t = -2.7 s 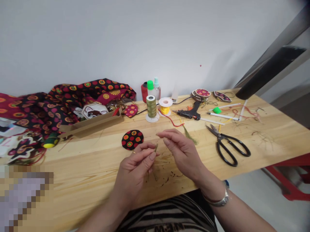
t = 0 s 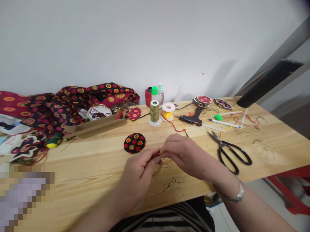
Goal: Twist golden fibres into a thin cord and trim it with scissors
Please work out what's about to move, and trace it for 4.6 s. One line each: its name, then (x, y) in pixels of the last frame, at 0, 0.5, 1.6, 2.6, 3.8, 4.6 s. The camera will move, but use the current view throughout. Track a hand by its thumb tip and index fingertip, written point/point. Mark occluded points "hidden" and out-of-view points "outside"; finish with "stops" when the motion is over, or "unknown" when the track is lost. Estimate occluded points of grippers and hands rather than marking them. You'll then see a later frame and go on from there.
bundle of golden fibres: (159, 157) (154, 170) (150, 177) (152, 179) (146, 182) (160, 172)
black-handled scissors: (227, 149) (227, 149) (225, 149) (175, 182) (224, 171) (225, 146)
left hand: (160, 158)/(168, 147) (158, 159)/(163, 161) (154, 159)/(155, 160) (154, 161)/(156, 165) (148, 155)/(149, 156) (165, 169)/(167, 179)
right hand: (166, 151)/(163, 161) (179, 141)/(173, 137) (224, 153)/(230, 151) (170, 198)/(179, 190) (224, 174)/(224, 176) (159, 173)/(156, 169)

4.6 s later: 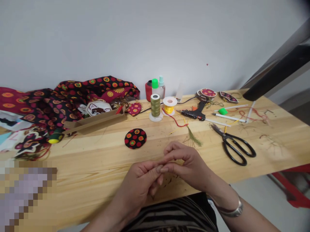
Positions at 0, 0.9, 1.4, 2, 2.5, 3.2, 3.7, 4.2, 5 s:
bundle of golden fibres: (161, 168) (157, 183) (156, 187) (157, 192) (156, 191) (158, 186) (155, 178) stops
left hand: (166, 165)/(168, 174) (161, 164)/(165, 169) (155, 156)/(170, 166) (151, 152)/(167, 171) (158, 157)/(169, 167) (168, 168)/(167, 177) (158, 158)/(158, 162) (153, 158)/(154, 160) (153, 157)/(154, 160)
right hand: (160, 168)/(156, 165) (161, 161)/(165, 167) (173, 148)/(168, 147) (163, 175)/(161, 176) (169, 165)/(164, 169) (172, 161)/(168, 166) (176, 148)/(173, 152) (166, 145)/(165, 147) (169, 94)/(172, 100)

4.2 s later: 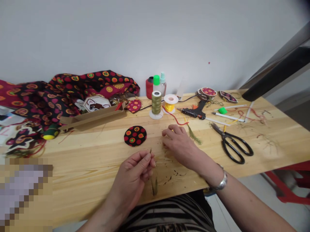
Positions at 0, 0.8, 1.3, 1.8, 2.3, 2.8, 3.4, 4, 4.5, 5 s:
bundle of golden fibres: (154, 175) (154, 175) (152, 176) (145, 172) (148, 168) (149, 170) (148, 168) (148, 171) (152, 168) (153, 173)
left hand: (154, 156)/(154, 158) (154, 155)/(154, 158) (154, 157)/(154, 160) (147, 151)/(149, 150) (151, 150)/(152, 148) (151, 149)/(152, 147) (152, 150)/(154, 148) (153, 151)/(154, 148) (158, 156)/(160, 151) (160, 159)/(164, 153)
right hand: (166, 143)/(165, 145) (173, 91)/(176, 97) unknown

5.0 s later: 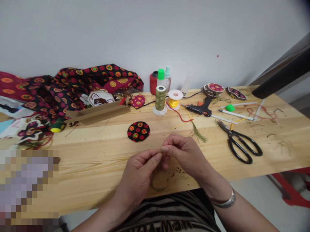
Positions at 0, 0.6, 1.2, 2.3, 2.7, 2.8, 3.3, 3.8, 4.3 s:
bundle of golden fibres: (156, 169) (162, 157) (162, 154) (152, 145) (152, 141) (153, 141) (165, 152) stops
left hand: (163, 155)/(168, 149) (163, 151)/(167, 151) (165, 154)/(167, 151) (143, 137)/(144, 137) (136, 135)/(136, 135) (136, 136)/(137, 135) (163, 160)/(170, 138) (164, 161)/(172, 153) (160, 154)/(164, 153)
right hand: (160, 147)/(164, 153) (165, 142)/(169, 148) (161, 141)/(162, 147) (161, 148)/(160, 157) (171, 142)/(169, 150) (172, 142)/(171, 149) (170, 155)/(170, 164) (169, 155)/(167, 164) (176, 150)/(170, 152)

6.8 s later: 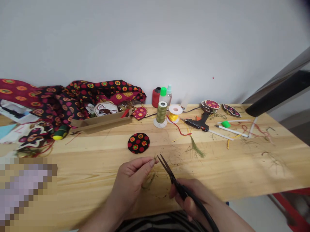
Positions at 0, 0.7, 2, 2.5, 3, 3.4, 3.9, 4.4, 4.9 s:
bundle of golden fibres: (151, 174) (152, 177) (149, 174) (149, 178) (155, 178) (155, 178) (165, 174) (157, 178) (157, 178)
black-handled scissors: hidden (181, 185) (227, 152) (235, 159) stops
left hand: (156, 162)/(158, 159) (159, 165)/(163, 162) (151, 158)/(153, 157) (152, 162)/(154, 162) (158, 165)/(163, 165) (157, 166)/(161, 167) (164, 178)/(171, 178) (156, 165)/(160, 162) (158, 168)/(161, 165)

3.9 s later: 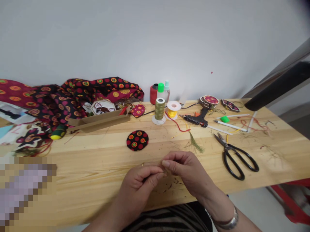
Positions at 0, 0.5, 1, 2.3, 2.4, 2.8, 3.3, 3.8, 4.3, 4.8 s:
bundle of golden fibres: (164, 170) (155, 174) (155, 174) (154, 177) (154, 177) (154, 180) (154, 181) (156, 178) stops
left hand: (163, 174)/(170, 174) (155, 162)/(158, 158) (157, 164)/(160, 161) (157, 163)/(159, 160) (158, 163)/(159, 160) (159, 164)/(160, 172) (161, 168)/(161, 179) (159, 166)/(164, 172) (159, 162)/(165, 173) (162, 166)/(161, 179)
right hand: (162, 163)/(162, 166) (161, 167)/(162, 174) (159, 172)/(159, 180) (158, 167)/(156, 168) (158, 165)/(156, 161) (155, 167)/(152, 162) (158, 172)/(156, 167) (158, 165)/(164, 167) (159, 160)/(165, 166) (163, 155)/(163, 162)

